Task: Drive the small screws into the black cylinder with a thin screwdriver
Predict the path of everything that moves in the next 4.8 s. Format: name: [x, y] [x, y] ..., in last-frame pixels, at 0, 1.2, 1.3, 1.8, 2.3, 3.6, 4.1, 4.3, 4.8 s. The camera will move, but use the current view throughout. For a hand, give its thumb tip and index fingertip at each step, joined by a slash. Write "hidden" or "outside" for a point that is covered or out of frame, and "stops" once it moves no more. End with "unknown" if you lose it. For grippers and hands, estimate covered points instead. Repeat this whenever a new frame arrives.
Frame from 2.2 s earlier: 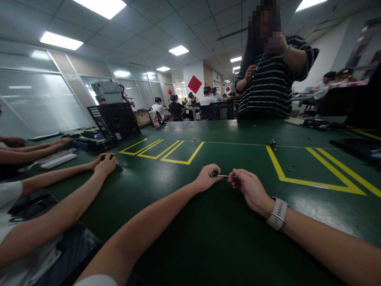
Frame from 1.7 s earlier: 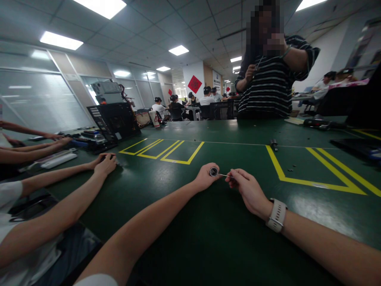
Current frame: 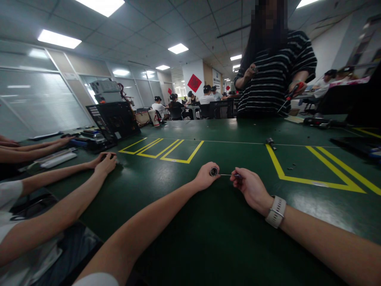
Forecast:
right hand: [235, 167]/[233, 173] [235, 170]/[234, 177] [234, 170]/[234, 177] [237, 167]/[236, 174] [235, 171]/[235, 177] [229, 171]/[228, 181] [234, 166]/[231, 172] [231, 168]/[229, 175] [234, 167]/[232, 172]

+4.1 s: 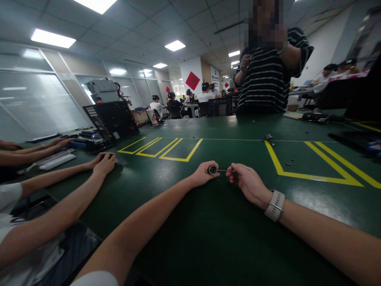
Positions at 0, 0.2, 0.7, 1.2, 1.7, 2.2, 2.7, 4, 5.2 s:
black cylinder with silver rim: [212, 169] [212, 169] [212, 168] [212, 169] [212, 169] [212, 169] [213, 170] [202, 159] [213, 172]
thin purple-handled screwdriver: [231, 171] [230, 170] [230, 171] [229, 172] [231, 172] [234, 172] [235, 173] [219, 178] [232, 173]
left hand: [221, 176]/[216, 173] [220, 174]/[216, 172] [220, 174]/[216, 171] [218, 174]/[215, 172] [220, 175]/[216, 172] [218, 175]/[216, 172] [217, 175]/[216, 172] [208, 162]/[204, 158] [218, 174]/[217, 174]
right hand: [232, 163]/[229, 169] [229, 165]/[227, 172] [232, 164]/[230, 169] [228, 167]/[226, 174] [233, 164]/[230, 169] [236, 164]/[233, 169] [236, 164]/[236, 170] [219, 189]/[215, 186] [227, 170]/[224, 178]

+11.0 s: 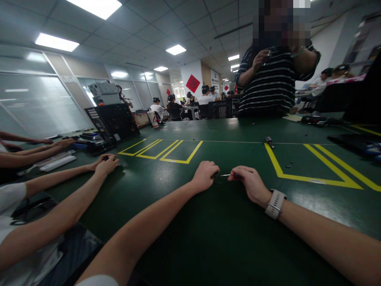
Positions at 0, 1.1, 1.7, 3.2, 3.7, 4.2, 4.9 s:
black cylinder with silver rim: [215, 174] [216, 176] [205, 163] [225, 196] [226, 198] [230, 207] [230, 213]
thin purple-handled screwdriver: [233, 176] [235, 175] [224, 176] [267, 216] [274, 241] [272, 262] [269, 267]
left hand: [214, 174]/[217, 176] [217, 179]/[219, 177] [214, 161]/[207, 162] [229, 205]/[228, 189] [228, 206]/[230, 191] [234, 218]/[238, 200] [234, 216]/[239, 207]
right hand: [232, 168]/[232, 175] [231, 171]/[231, 178] [222, 179]/[217, 176] [257, 210]/[258, 225] [265, 238]/[260, 242] [263, 258]/[250, 249] [260, 259]/[246, 255]

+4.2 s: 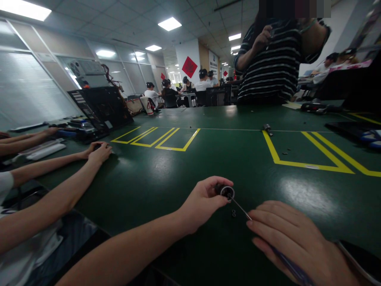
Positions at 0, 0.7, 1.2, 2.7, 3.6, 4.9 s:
black cylinder with silver rim: [226, 192] [226, 198] [227, 200] [225, 192] [229, 201] [227, 186]
thin purple-handled screwdriver: [268, 243] [264, 248] [269, 249] [281, 243] [270, 243] [266, 233]
left hand: [231, 202]/[235, 185] [231, 201]/[235, 192] [230, 202]/[235, 193] [230, 196]/[225, 184] [233, 199]/[239, 193] [230, 193]/[228, 179]
right hand: [259, 240]/[246, 232] [256, 241]/[242, 237] [264, 238]/[250, 242] [272, 238]/[259, 238] [259, 234]/[249, 235] [257, 232]/[253, 237]

